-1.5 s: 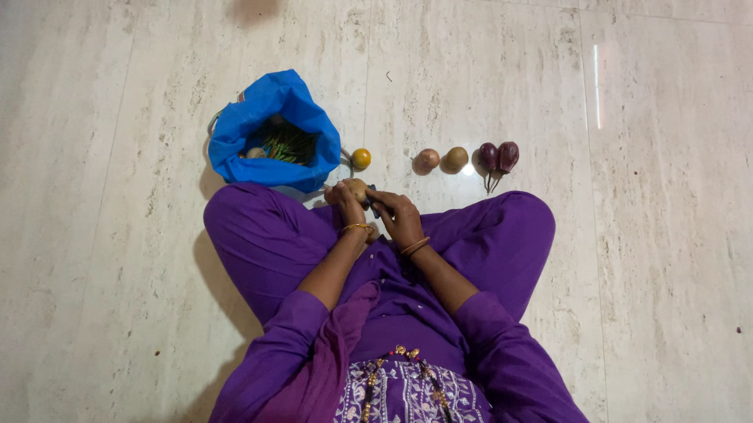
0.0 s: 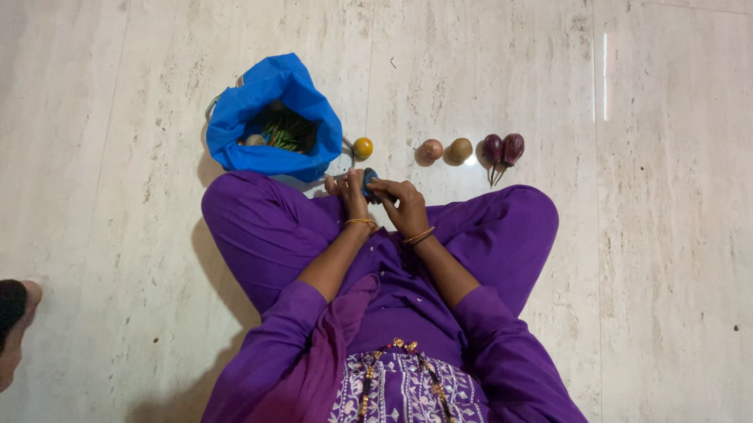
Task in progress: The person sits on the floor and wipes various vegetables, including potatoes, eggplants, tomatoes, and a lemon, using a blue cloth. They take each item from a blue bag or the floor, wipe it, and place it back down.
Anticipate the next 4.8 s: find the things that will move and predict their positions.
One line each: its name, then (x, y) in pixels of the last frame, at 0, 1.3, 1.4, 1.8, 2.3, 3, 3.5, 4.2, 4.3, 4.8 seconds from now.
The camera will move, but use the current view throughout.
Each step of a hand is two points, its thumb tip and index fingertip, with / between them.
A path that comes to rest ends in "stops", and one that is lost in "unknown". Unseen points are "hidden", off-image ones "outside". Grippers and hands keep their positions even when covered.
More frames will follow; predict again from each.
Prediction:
blue cloth: (369, 182) (373, 181) (373, 179) (382, 178) (388, 174) (384, 182) (388, 179) (396, 177) (391, 179) (381, 182)
large tan potato: hidden (377, 198) (376, 199) (369, 179) (383, 186) (372, 183) (382, 189) (387, 188) (381, 184) (383, 195)
left hand: (349, 172)/(351, 171) (355, 176)/(370, 176) (357, 170)/(371, 173) (373, 170)/(365, 169) (365, 173)/(387, 179) (354, 173)/(367, 174) (365, 175)/(378, 178) (371, 175)/(378, 175) (365, 173)/(368, 171) (364, 176)/(387, 191)
right hand: (379, 195)/(371, 182) (383, 189)/(378, 177) (380, 191)/(373, 181) (389, 184)/(386, 171) (397, 180)/(393, 166) (392, 188)/(387, 174) (398, 186)/(391, 169) (403, 184)/(397, 168) (398, 185)/(394, 171) (393, 188)/(383, 174)

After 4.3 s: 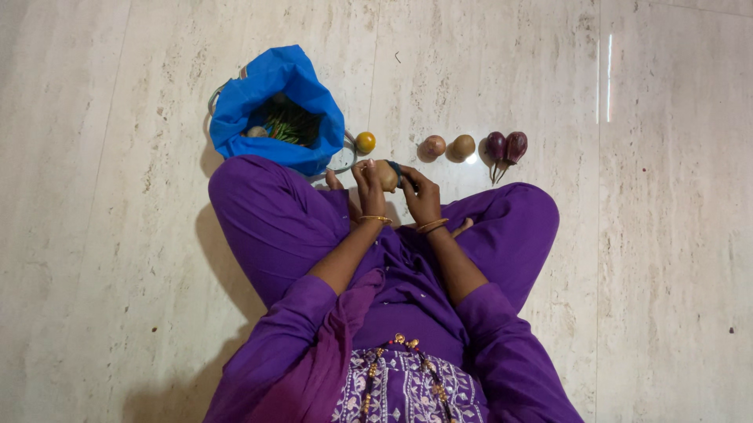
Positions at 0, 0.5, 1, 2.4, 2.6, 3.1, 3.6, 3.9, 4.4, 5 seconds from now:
blue cloth: (395, 172) (385, 174) (373, 175) (389, 166) (379, 169) (396, 166) (380, 169) (386, 168) (388, 168) (399, 182)
large tan potato: (385, 176) (385, 187) hidden (384, 181) (387, 182) (396, 186) (381, 189) (381, 185) (386, 186) (384, 176)
left hand: (369, 164)/(371, 162) (367, 167)/(390, 183) (357, 162)/(369, 167) (373, 168)/(376, 166) (360, 168)/(366, 165) (394, 177)/(391, 174) (364, 168)/(379, 174) (364, 170)/(379, 176) (373, 174)/(385, 179) (370, 171)/(383, 174)
right hand: (402, 178)/(399, 164) (397, 181)/(388, 166) (383, 189)/(375, 176) (401, 183)/(397, 168) (387, 185)/(387, 172) (407, 175)/(404, 168) (394, 186)/(387, 173) (394, 181)/(392, 167) (401, 182)/(397, 168) (387, 188)/(393, 177)

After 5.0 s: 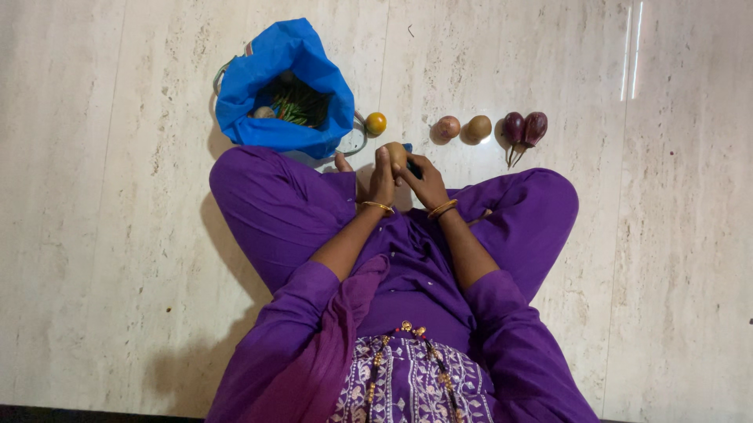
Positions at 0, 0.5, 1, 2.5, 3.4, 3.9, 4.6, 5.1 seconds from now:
blue cloth: (411, 162) hidden hidden (460, 158) (405, 166) (406, 162) (425, 161) (404, 159)
large tan potato: (395, 156) (479, 152) (493, 140) stops
round grey-brown root vegetable: (264, 114) (264, 114) (264, 114) hidden (394, 170) (400, 174) (419, 175) (400, 178)
left hand: (381, 150)/(394, 153) (412, 169)/(402, 154) (422, 184)/(409, 160) (263, 103)/(260, 99) (378, 160)/(393, 160) (399, 169)/(402, 162) (424, 186)/(415, 161) (408, 187)/(397, 148)
right hand: (399, 169)/(405, 157) (463, 165)/(486, 158) (483, 154)/(499, 155) (462, 159)/(459, 147) (415, 177)/(405, 153) (414, 163)/(407, 152) (433, 159)/(424, 150) (411, 174)/(402, 155)

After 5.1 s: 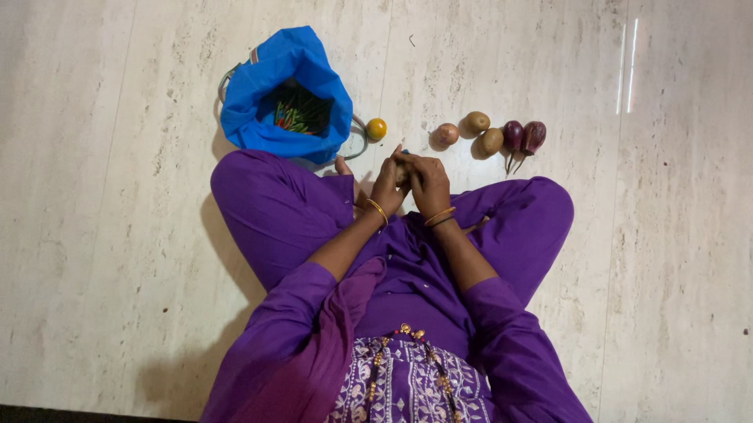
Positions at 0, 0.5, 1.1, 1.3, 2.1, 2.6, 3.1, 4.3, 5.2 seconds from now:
blue cloth: (406, 155) (409, 155) (414, 165) (413, 155) (409, 165) (409, 173) (397, 158) (413, 164) (397, 180)
round grey-brown root vegetable: (401, 173) (400, 168) (398, 159) (402, 171) (400, 175) (393, 160) (393, 172) (400, 163) (377, 151)
left hand: (410, 184)/(399, 146) (408, 179)/(398, 143) (409, 165)/(395, 139) (414, 175)/(404, 162) (411, 186)/(405, 148) (405, 171)/(387, 134) (405, 175)/(397, 157) (412, 175)/(397, 139) (393, 153)/(373, 141)
right hand: (413, 171)/(404, 151) (416, 167)/(408, 153) (417, 161)/(413, 149) (419, 164)/(412, 151) (414, 167)/(407, 153) (412, 168)/(406, 154) (407, 174)/(395, 160) (416, 164)/(410, 150) (406, 180)/(399, 172)

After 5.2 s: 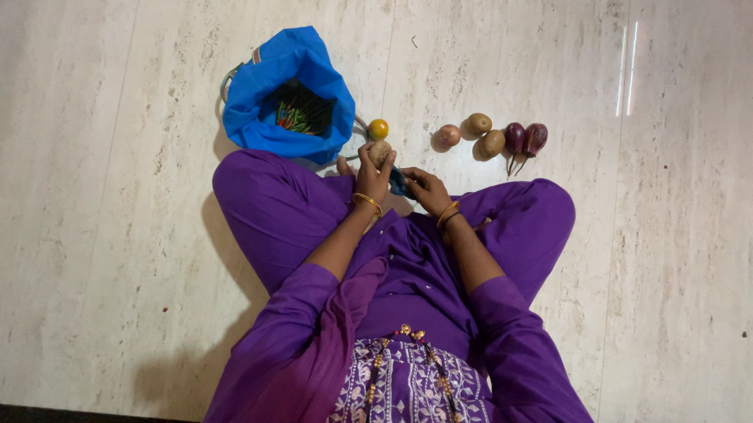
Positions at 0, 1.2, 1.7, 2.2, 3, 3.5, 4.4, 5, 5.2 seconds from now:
blue cloth: (399, 182) (415, 168) (416, 177) (422, 180) (430, 178) (423, 158) (427, 155) (390, 160) (395, 154)
round grey-brown root vegetable: (379, 153) (413, 135) stops
oval tan potato: hidden hidden hidden hidden hidden hidden (375, 166) (393, 179) (390, 172)
left hand: (395, 155)/(375, 143) (308, 114)/(313, 109) (309, 129)/(290, 96) (306, 147)/(300, 142) (297, 102)/(290, 70) (294, 93)/(275, 54) (370, 156)/(370, 154) (391, 168)/(391, 172) (379, 160)/(386, 165)
right hand: (408, 182)/(400, 174) (406, 149)/(422, 122) (404, 165)/(430, 112) (412, 161)/(440, 118) (429, 156)/(442, 139) (437, 151)/(433, 141) (429, 155)/(432, 143) (406, 162)/(402, 162) (407, 161)/(399, 159)

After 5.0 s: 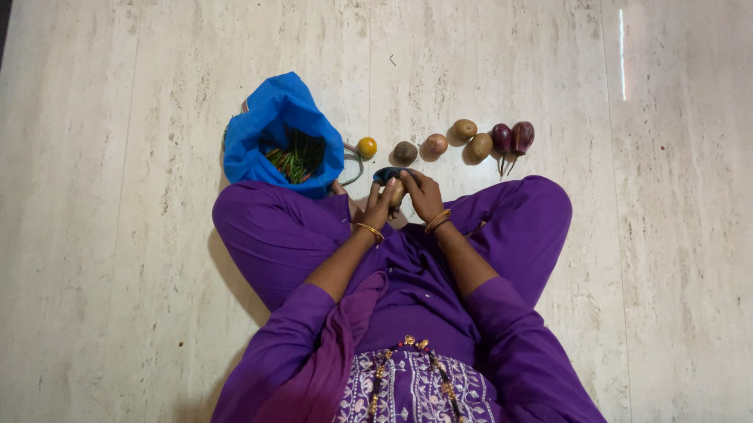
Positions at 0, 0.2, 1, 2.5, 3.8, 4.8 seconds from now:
blue cloth: (387, 175) (391, 168) (372, 179) (368, 177) (375, 177) (376, 172)
oval tan potato: (394, 193) (389, 186) (375, 197) (376, 199) (379, 196) (384, 194)
left hand: (390, 182)/(391, 186) (377, 176)/(385, 180) (357, 175)/(369, 173) (357, 174)/(374, 176) (364, 175)/(378, 179) (380, 183)/(377, 172)
right hand: (402, 175)/(399, 175) (403, 174)/(396, 173) (384, 194)/(375, 172) (386, 195)/(370, 173) (392, 192)/(377, 168) (394, 188)/(381, 167)

